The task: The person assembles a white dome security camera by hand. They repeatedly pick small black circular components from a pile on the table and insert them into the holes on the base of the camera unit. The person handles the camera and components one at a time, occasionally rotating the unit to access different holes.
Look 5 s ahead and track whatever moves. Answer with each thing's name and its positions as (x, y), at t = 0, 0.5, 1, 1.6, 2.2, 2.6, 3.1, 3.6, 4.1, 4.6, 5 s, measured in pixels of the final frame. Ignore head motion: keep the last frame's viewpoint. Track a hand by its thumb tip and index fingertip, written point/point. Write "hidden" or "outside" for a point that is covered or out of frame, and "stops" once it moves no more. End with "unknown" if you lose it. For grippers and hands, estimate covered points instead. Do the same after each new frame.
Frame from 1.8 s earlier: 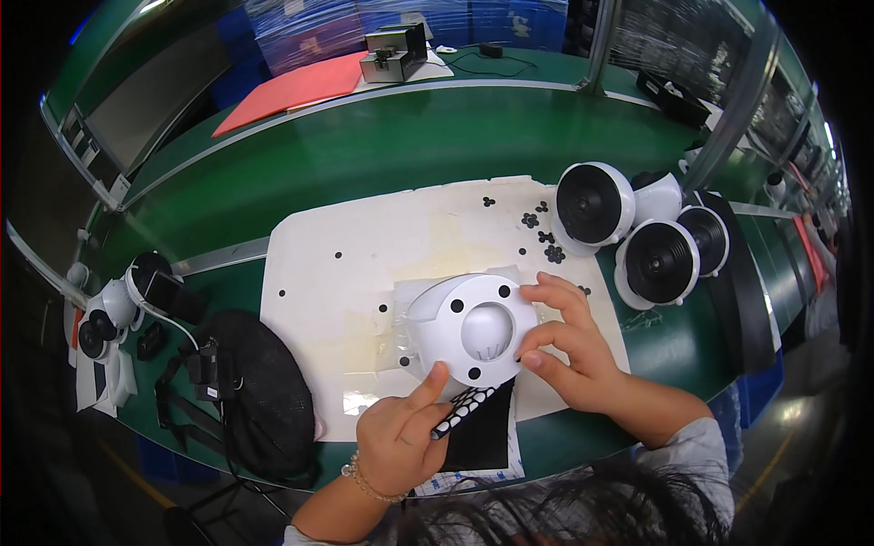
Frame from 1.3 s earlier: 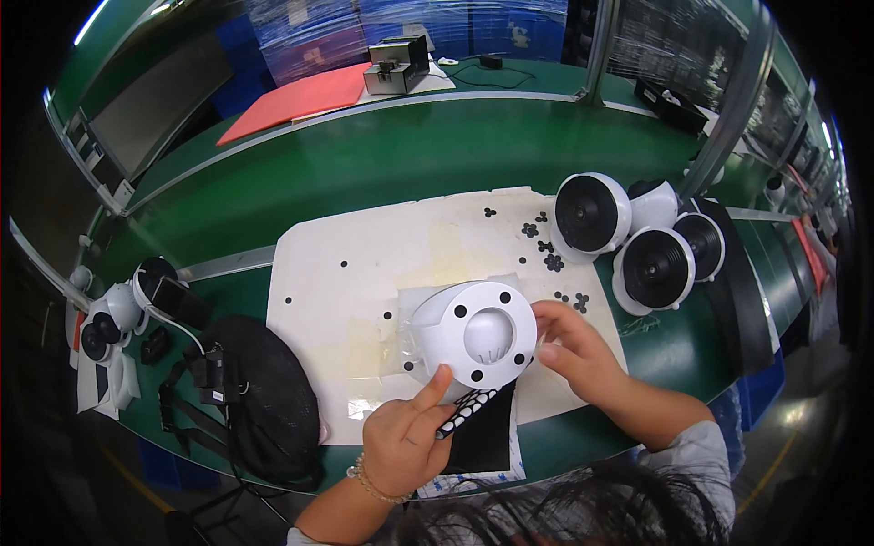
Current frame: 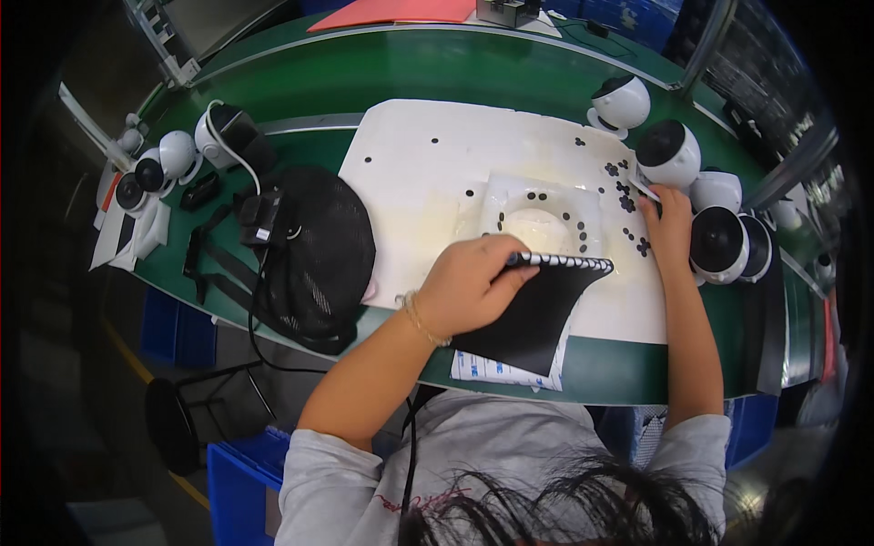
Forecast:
white dome camera: (666, 157) (579, 213) (564, 216) (574, 212) (574, 212) (574, 212) (574, 210) (575, 214) (576, 214) (575, 213) (568, 213)
sheet of black adhesive dots: (535, 303) (586, 357) (559, 323) (555, 311) (548, 301) (557, 303) (560, 301) (555, 311) stops
left hand: (526, 272)/(524, 256) (538, 379)/(563, 365) (525, 323)/(528, 296) (519, 312)/(500, 308) (511, 307)/(494, 298) (517, 315)/(511, 298) (531, 300)/(538, 279) (508, 314)/(530, 297) stops
right hand: (644, 198)/(655, 183) (627, 181)/(610, 180) (611, 214)/(605, 187) (593, 301)/(597, 255) (609, 289)/(614, 267) (595, 300)/(623, 256) (630, 241)/(662, 179) (609, 211)/(637, 142) (607, 216)/(634, 151) (587, 205)/(606, 143) (582, 205)/(594, 147)

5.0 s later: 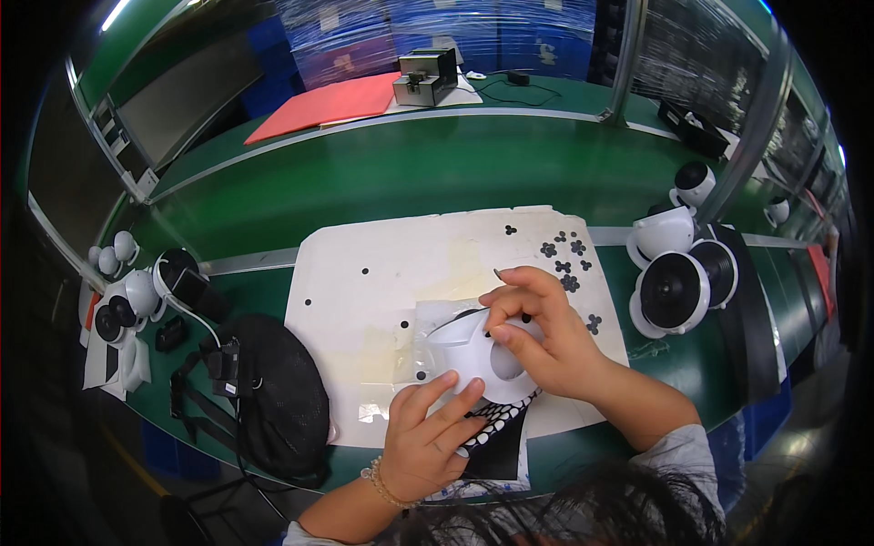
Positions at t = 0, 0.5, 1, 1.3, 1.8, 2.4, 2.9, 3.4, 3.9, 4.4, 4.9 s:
white dome camera: (481, 355) (473, 360) (467, 361) (472, 364) (521, 351) (553, 339) (560, 345) (540, 159) (666, 184) stops
white dome camera: (672, 292) (672, 292) (672, 292) (672, 292) (672, 292) (672, 292) (672, 292) (672, 292) (675, 293) (589, 337) (483, 353)
sheet of black adhesive dots: (497, 429) (497, 431) (496, 432) (498, 432) (495, 431) (501, 430) (499, 430) (508, 430) (511, 433) (521, 444) (500, 435)
left hand: (459, 438)/(475, 420) (461, 429)/(477, 416) (464, 427)/(475, 415) (466, 429)/(476, 414) (467, 427)/(473, 414) (468, 429)/(472, 417) (466, 432)/(472, 419) (478, 459)/(486, 427) (479, 462)/(487, 431) (486, 477)/(500, 446) (477, 439)/(478, 418)
right hand: (501, 332)/(500, 273) (520, 387)/(516, 375) (509, 395)/(507, 386) (525, 404)/(521, 377) (518, 426)/(525, 418) (541, 373)/(539, 367) (540, 363)/(522, 347) (531, 202)/(530, 194) (607, 348)/(631, 310) (609, 331)/(609, 300) (518, 354)/(514, 327)

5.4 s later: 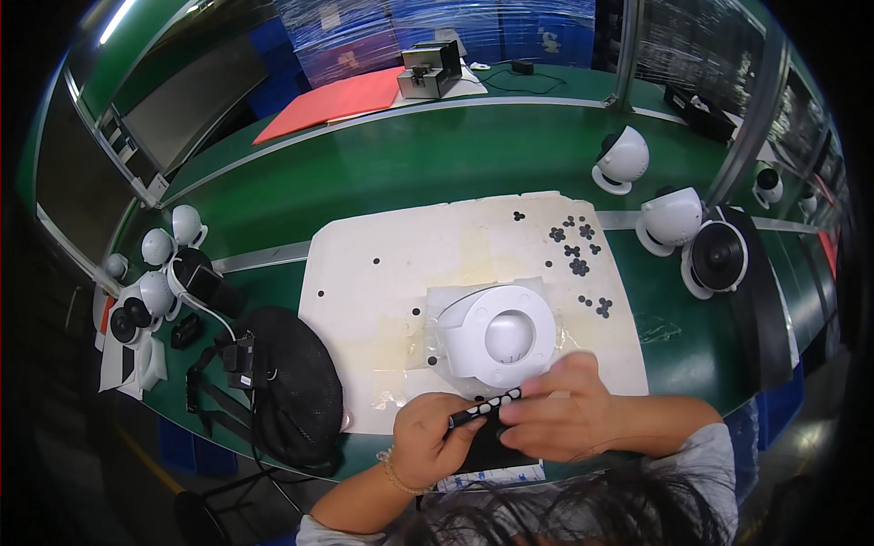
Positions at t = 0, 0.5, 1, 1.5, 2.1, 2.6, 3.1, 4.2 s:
sheet of black adhesive dots: (489, 423) (491, 426) (501, 424) (519, 415) (517, 417) (514, 420) (511, 423) (509, 426)
right hand: (516, 433)/(509, 432) (522, 449)/(505, 444) (527, 404)/(506, 376) (544, 307)/(547, 244) (537, 322)/(534, 274) (505, 324)/(495, 277) (518, 348)/(496, 326) (529, 390)/(526, 373)

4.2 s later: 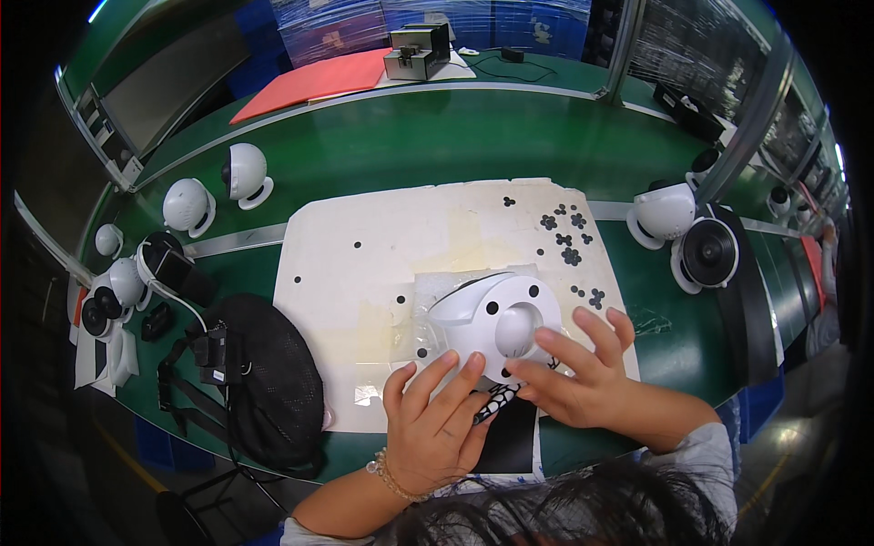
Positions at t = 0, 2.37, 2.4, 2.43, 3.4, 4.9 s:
white dome camera: (494, 325) (545, 137) (552, 143) (550, 142) (678, 140) (678, 140)
white dome camera: (246, 175) (246, 175) (246, 175) (246, 175) (458, 279) (500, 315)
sheet of black adhesive dots: (505, 423) (521, 397) (526, 396) (527, 395) (515, 417) (479, 401)
left hand: (478, 415)/(481, 398) (485, 432)/(490, 402) (485, 433)/(493, 400) (486, 434)/(494, 402) (480, 434)/(479, 412) (439, 400)/(422, 389)
right hand: (526, 385)/(525, 367) (541, 182)/(539, 175) (545, 183)/(543, 178) (537, 182)/(536, 178) (512, 218)/(504, 234) (561, 385)/(573, 366)

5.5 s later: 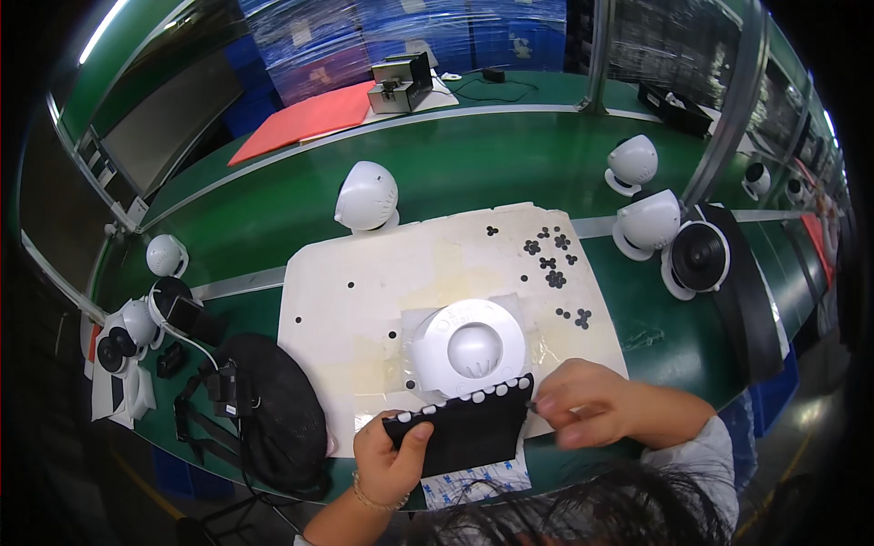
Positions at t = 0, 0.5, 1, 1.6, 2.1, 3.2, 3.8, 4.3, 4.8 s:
white dome camera: (366, 198) (366, 198) (366, 198) (366, 198) (366, 198) (366, 198) (566, 162) (635, 284) (629, 284)
sheet of black adhesive dots: (466, 423) (499, 425) (497, 428) (487, 434) (488, 437) (486, 436) (493, 427) (492, 434) (484, 443)
left hand: (426, 425)/(417, 419) (449, 454)/(458, 435) (452, 459)/(459, 434) (451, 457)/(460, 430) (449, 450)/(459, 428) (459, 441)/(454, 430) (459, 441)/(453, 433) (454, 446)/(455, 430) (449, 445)/(455, 429)
right hand: (544, 424)/(538, 432) (513, 324)/(501, 261) (518, 333)/(498, 302) (475, 346)/(452, 305) (505, 386)/(499, 375) (514, 405)/(499, 380) (552, 159)/(592, 132) (644, 303)/(679, 252) (508, 424)/(495, 397)

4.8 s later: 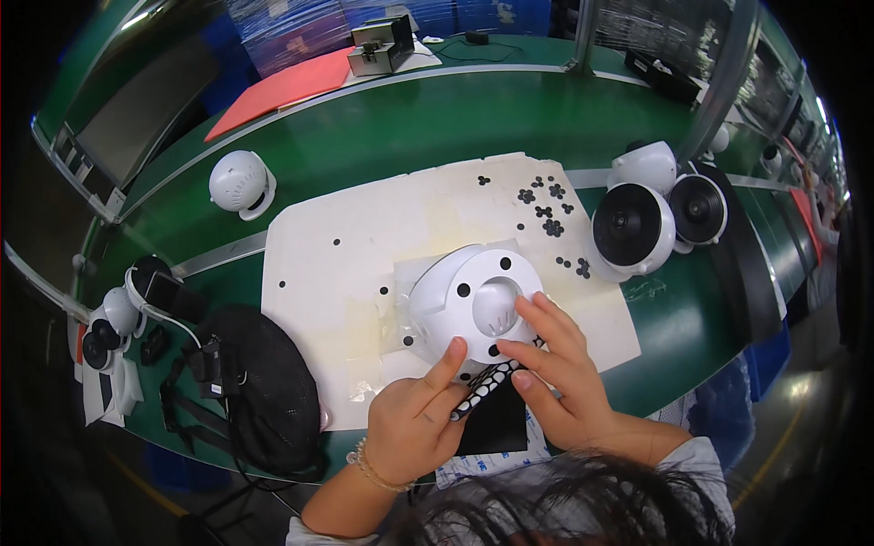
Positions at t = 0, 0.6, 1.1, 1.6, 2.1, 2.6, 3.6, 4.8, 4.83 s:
white dome camera: (474, 303) (475, 302) (476, 305) (476, 303) (475, 302) (474, 301) (474, 301) (453, 120) (451, 114)
sheet of black adhesive dots: (492, 403) (493, 408) (492, 407) (492, 406) (495, 403) (490, 403) (492, 395) (500, 376) (498, 375)
left hand: (453, 407)/(460, 388) (453, 407)/(460, 393) (447, 409)/(455, 391) (448, 407)/(455, 390) (453, 404)/(457, 388) (458, 402)/(453, 387) (455, 400)/(450, 388) (472, 393)/(467, 360) (472, 392)/(467, 358)
right hand: (519, 377)/(504, 348) (499, 362)/(507, 354) (509, 352)/(512, 350) (504, 351)/(507, 346) (515, 346)/(527, 321) (518, 390)/(524, 385) (551, 341)/(557, 312) (440, 176)/(446, 153) (442, 168)/(447, 147)

